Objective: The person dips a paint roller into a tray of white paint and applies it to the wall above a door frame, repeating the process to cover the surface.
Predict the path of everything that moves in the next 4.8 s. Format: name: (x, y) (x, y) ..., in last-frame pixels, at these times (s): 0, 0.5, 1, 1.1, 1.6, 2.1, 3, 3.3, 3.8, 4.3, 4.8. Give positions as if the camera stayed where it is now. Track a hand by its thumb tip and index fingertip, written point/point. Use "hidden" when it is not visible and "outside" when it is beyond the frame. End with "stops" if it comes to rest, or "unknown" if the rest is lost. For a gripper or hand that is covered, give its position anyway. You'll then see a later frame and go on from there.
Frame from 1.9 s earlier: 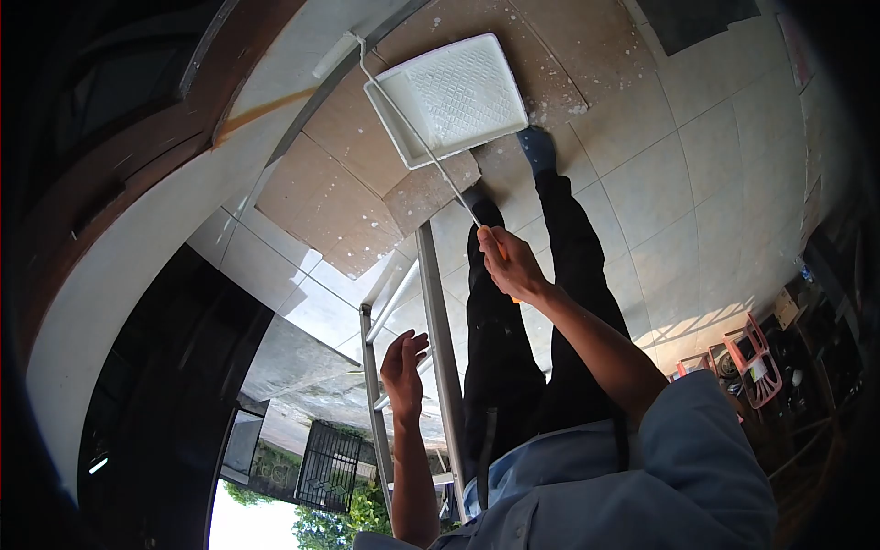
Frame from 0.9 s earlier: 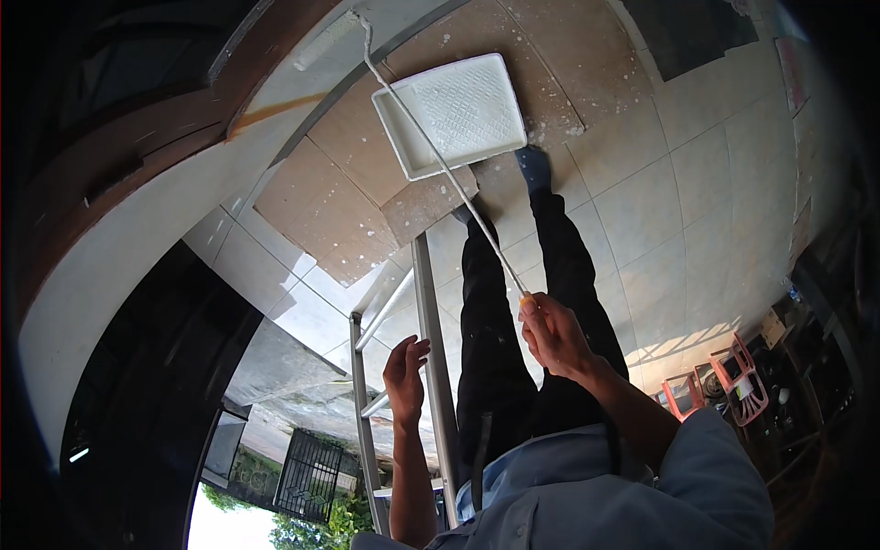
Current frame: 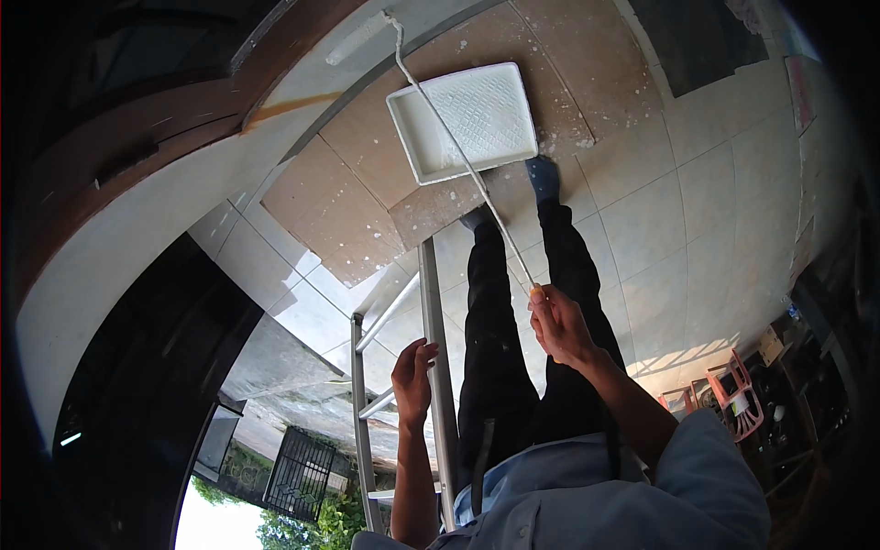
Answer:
paint roller with orange handle: (467, 164) (446, 177) (417, 187) (418, 195) (418, 188) (421, 180) (425, 174) (424, 164) (424, 163) (446, 162) (451, 156)
right hand: (533, 294)/(526, 309) (499, 271)/(499, 295) (452, 263)/(455, 284) (456, 280)/(456, 302) (450, 252)/(455, 273) (456, 245)/(462, 267) (446, 217)/(453, 239) (434, 192)/(441, 213) (435, 194)/(441, 218) (464, 191)/(466, 214) (473, 179)/(474, 202)

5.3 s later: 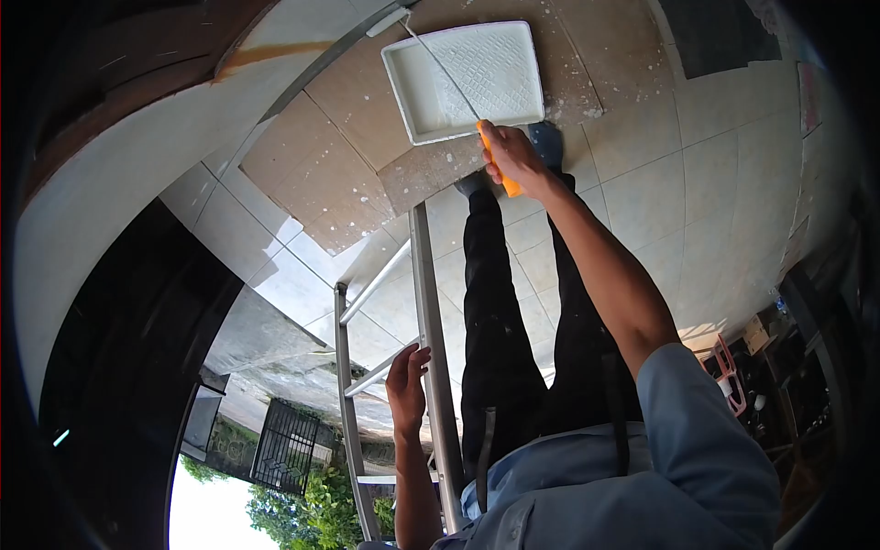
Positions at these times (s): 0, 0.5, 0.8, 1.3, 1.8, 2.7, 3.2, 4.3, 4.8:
paint roller with orange handle: (463, 98) (472, 101) (483, 111) (486, 99) (477, 96) (482, 104) (482, 99) (533, 85) (541, 78)
left hand: (415, 355)/(416, 344) (416, 353)/(419, 343) (420, 353)/(423, 344) (425, 350)/(427, 340) (428, 350)/(431, 341) (434, 352)/(436, 341) (431, 354)/(434, 344) (458, 352)/(456, 342) (493, 343)/(474, 333)
right hand: (482, 121)/(483, 147) (488, 127)/(491, 155) (509, 147)/(505, 173) (505, 132)/(509, 160) (492, 131)/(493, 160) (489, 151)/(495, 172) (499, 163)/(505, 183) (561, 140)/(557, 172) (570, 134)/(566, 164)

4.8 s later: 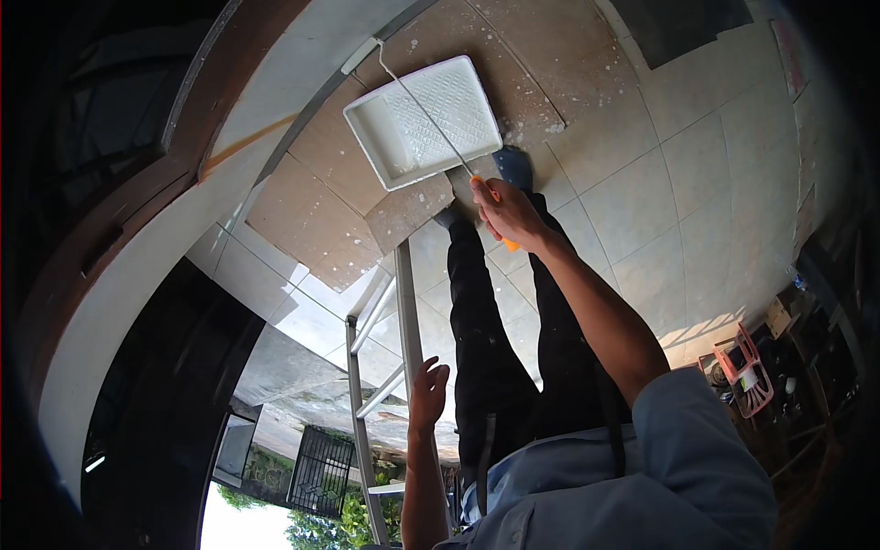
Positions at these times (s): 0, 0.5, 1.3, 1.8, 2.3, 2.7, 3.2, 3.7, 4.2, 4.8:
paint roller with orange handle: (443, 135) (455, 156) (439, 154) (476, 149) (440, 138) (436, 141) (495, 129) (519, 138) (517, 161) (526, 167)
left hand: (447, 367)/(436, 359) (500, 330)/(447, 330) (487, 329)/(444, 333) (491, 328)/(447, 333) (496, 326)/(451, 332) (498, 325)/(452, 330) (499, 324)/(453, 329) (502, 321)/(455, 326) (508, 316)/(457, 321) (508, 315)/(457, 318)
right hand: (475, 181)/(481, 207) (518, 178)/(537, 188) (504, 157)/(529, 156) (552, 161)/(574, 162) (500, 134)/(526, 133) (494, 135)/(521, 136) (569, 132)/(592, 139) (593, 157)/(607, 163) (581, 193)/(589, 199) (588, 208)/(595, 212)

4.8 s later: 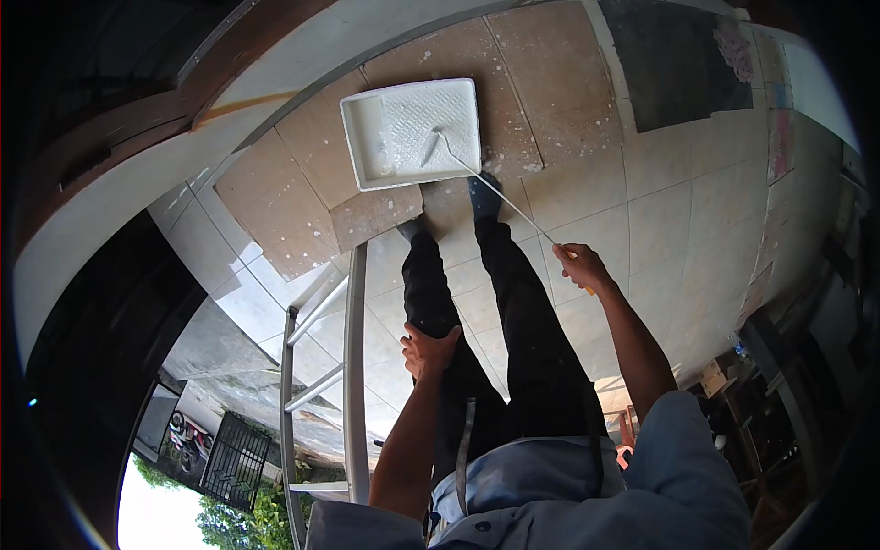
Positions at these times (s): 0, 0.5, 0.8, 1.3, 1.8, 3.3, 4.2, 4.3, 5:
paint roller with orange handle: (503, 198) (468, 199) (406, 232) (273, 253) (264, 261) (219, 401) (221, 405) (214, 391) (213, 403)
left hand: (458, 333)/(407, 327) (454, 337)/(406, 332) (439, 348)/(399, 346) (388, 356)/(376, 353) (335, 352)/(337, 347) (288, 434)/(292, 422) stops
right hand: (553, 247)/(557, 252) (511, 251)/(520, 270) (445, 300)/(452, 317) (291, 294)/(304, 315) (287, 311)/(298, 330) (251, 441)/(275, 450) (244, 439)/(266, 446) (238, 426)/(260, 435) (236, 438)/(259, 444)

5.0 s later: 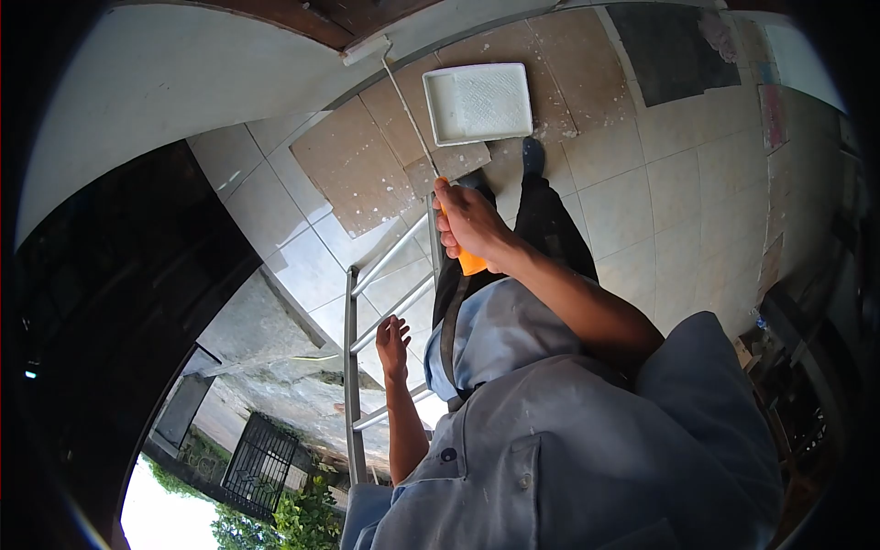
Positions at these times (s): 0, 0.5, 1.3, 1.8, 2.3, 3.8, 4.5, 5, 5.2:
paint roller with orange handle: (425, 147) (431, 151) (421, 137) (420, 120) (435, 131) (438, 124) stops
left hand: (393, 318)/(394, 316) (391, 317)/(393, 315) (392, 315)/(393, 313) (398, 314)/(399, 314) (404, 280)/(404, 279) (427, 255)/(426, 255) (424, 254)/(423, 254) (427, 221)/(430, 220) (451, 162)/(451, 162)
right hand: (435, 178)/(436, 210) (443, 187)/(446, 219) (432, 171)/(434, 202) (429, 143)/(431, 171) (468, 190)/(468, 217) (456, 156)/(456, 178) (453, 157)/(457, 176) (480, 177)/(482, 200) (463, 157)/(463, 174)

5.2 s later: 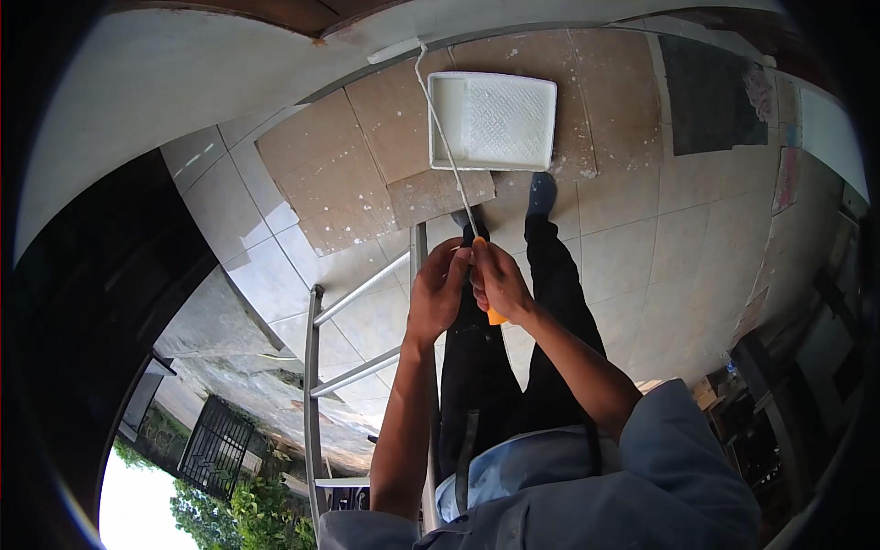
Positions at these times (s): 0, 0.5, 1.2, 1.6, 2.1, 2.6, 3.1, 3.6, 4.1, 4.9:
paint roller with orange handle: (457, 176) (476, 181) (492, 173) (524, 192) (474, 138) (459, 132) (438, 117) (419, 114) (409, 120) (425, 116)
left hand: (461, 254)/(459, 243) (491, 219)/(499, 218) (501, 207)/(493, 202) (541, 267)/(535, 243) (448, 299)/(443, 288) (422, 323)/(420, 313) (411, 327)/(411, 317) (408, 326)/(409, 317) (402, 331)/(404, 321) (395, 328)/(396, 319)
right hand: (478, 243)/(473, 264) (510, 278)/(497, 304) (509, 250)/(501, 275) (558, 320)/(542, 340) (470, 175)/(472, 197) (445, 154)/(454, 170) (425, 146)/(434, 158) (403, 143)/(415, 146) (396, 148)/(411, 147) (416, 140)/(428, 142)

